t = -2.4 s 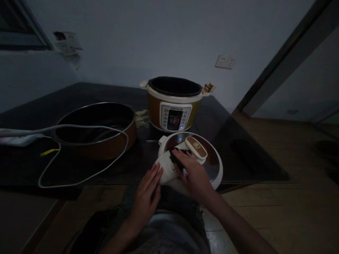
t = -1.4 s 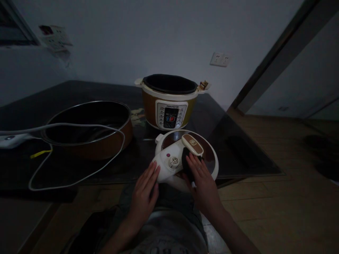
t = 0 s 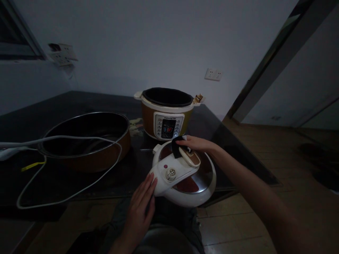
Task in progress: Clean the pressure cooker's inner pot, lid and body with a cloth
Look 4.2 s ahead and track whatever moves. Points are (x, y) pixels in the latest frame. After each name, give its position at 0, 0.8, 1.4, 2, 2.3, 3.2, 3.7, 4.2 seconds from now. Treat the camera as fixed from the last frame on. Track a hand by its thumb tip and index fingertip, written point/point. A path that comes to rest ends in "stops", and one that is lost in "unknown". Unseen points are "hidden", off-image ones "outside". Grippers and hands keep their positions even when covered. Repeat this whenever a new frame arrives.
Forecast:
round pressure cooker lid with white rim: (184, 170) (188, 184) (188, 182) (188, 181) (189, 181) (192, 177) (189, 181) (189, 173)
black cloth with white edging: (178, 147) (195, 165) (187, 154) (191, 173) (199, 186) (154, 182) (154, 165) (153, 172)
left hand: (151, 197)/(157, 181) (157, 197)/(157, 180) (176, 188)/(176, 172) (174, 186)/(174, 170) (173, 186)/(173, 169) (144, 165)/(148, 155) (158, 162)/(157, 150) (152, 178)/(155, 165)
right hand: (175, 142)/(174, 146) (198, 181)/(189, 165) (187, 161)/(181, 152) (194, 192)/(181, 176) (207, 204)/(192, 190) (149, 214)/(145, 185) (190, 166)/(188, 151) (188, 166)/(186, 151)

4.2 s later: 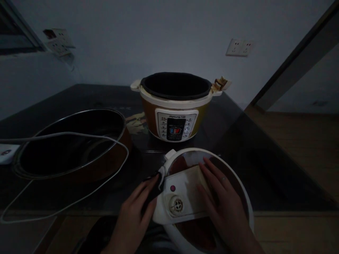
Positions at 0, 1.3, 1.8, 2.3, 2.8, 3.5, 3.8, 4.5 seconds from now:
round pressure cooker lid with white rim: (204, 201) (204, 190) (206, 192) (207, 191) (208, 193) (199, 189) stops
black cloth with white edging: (155, 188) (184, 166) (211, 152) (211, 154) (181, 146) (149, 160) (149, 166) (181, 151)
left hand: (154, 196)/(158, 178) (180, 180)/(195, 167) (208, 162)/(218, 157) (211, 156)/(214, 156) (179, 148)/(180, 151) (149, 164)/(151, 171) (150, 173)/(156, 177) (182, 157)/(188, 148)
right hand: (202, 187)/(199, 165) (203, 189)/(201, 165) (203, 188)/(200, 163) (204, 186)/(199, 166) (202, 189)/(198, 167) (195, 189)/(190, 166) stops

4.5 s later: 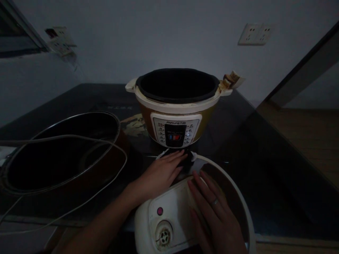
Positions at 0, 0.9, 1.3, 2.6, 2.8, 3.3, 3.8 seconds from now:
round pressure cooker lid with white rim: (197, 210) (197, 210) (198, 211) (193, 213) (193, 215) (192, 214) (190, 218)
black cloth with white edging: (181, 159) (196, 157) (155, 180) (191, 162) (177, 167) (146, 190) hidden
left hand: (182, 168)/(189, 156) (194, 164)/(206, 158) (147, 196)/(161, 178) (181, 169)/(198, 161) (172, 178)/(186, 166) (127, 209)/(138, 191) unknown
right hand: (196, 208)/(189, 182) (195, 209)/(188, 183) (196, 209)/(188, 182) (191, 207)/(188, 179) (191, 205)/(188, 179) (191, 206)/(186, 180) (187, 211)/(184, 180)

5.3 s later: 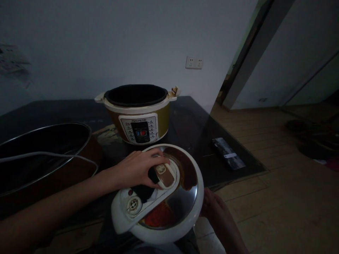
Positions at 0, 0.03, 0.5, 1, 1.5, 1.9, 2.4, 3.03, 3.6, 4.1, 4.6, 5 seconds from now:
round pressure cooker lid with white rim: (162, 192) (164, 190) (198, 158) (208, 136) (207, 123) (199, 122) (200, 130) (198, 143) (197, 145) (200, 146) (207, 145) (201, 141)
black cloth with white edging: (145, 186) (146, 186) (173, 167) (179, 156) (181, 149) (182, 152) (184, 155) (182, 163) (181, 162) (174, 175) (156, 195) (153, 201)
left hand: (161, 186)/(169, 164) (161, 186)/(170, 163) (179, 162)/(195, 144) (180, 152)/(192, 135) (187, 149)/(186, 133) (186, 152)/(187, 142) (188, 156)/(190, 147) (183, 161)/(188, 154) (185, 160)/(188, 152) (182, 172)/(187, 164) (166, 187)/(171, 181) (161, 194)/(165, 184)
right hand: (205, 189)/(195, 193) (207, 186)/(197, 190) (224, 118)/(215, 130) (218, 93)/(231, 108) (205, 78)/(213, 91) (199, 102)/(211, 105) (203, 121)/(216, 123) (196, 139)/(208, 139) (191, 146)/(205, 146) (190, 158)/(203, 157) (200, 161)/(208, 160) (203, 156)/(209, 157)

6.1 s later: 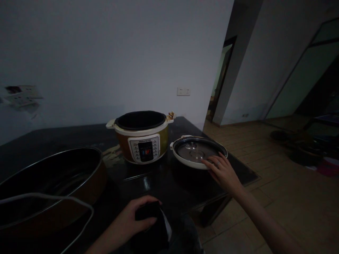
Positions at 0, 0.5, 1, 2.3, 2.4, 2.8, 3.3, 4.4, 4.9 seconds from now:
black cloth with white edging: (154, 226) (148, 228) (140, 207) (160, 167) (160, 164) (165, 152) (167, 126) (163, 129) (161, 129)
left hand: (157, 219)/(160, 204) (151, 215)/(155, 205) (144, 183)/(143, 187) (153, 159)/(158, 153) (153, 154)/(158, 149) (143, 129)/(148, 125) (146, 131)/(147, 128) (146, 133)/(145, 131) (141, 138)/(145, 127)
right hand: (210, 168)/(201, 160) (211, 168)/(197, 159) (209, 167)/(197, 158) (164, 167)/(163, 160) (162, 161)/(162, 156) (168, 144)/(166, 145) (164, 125)/(171, 122) (159, 131)/(162, 124) (158, 133)/(162, 122)

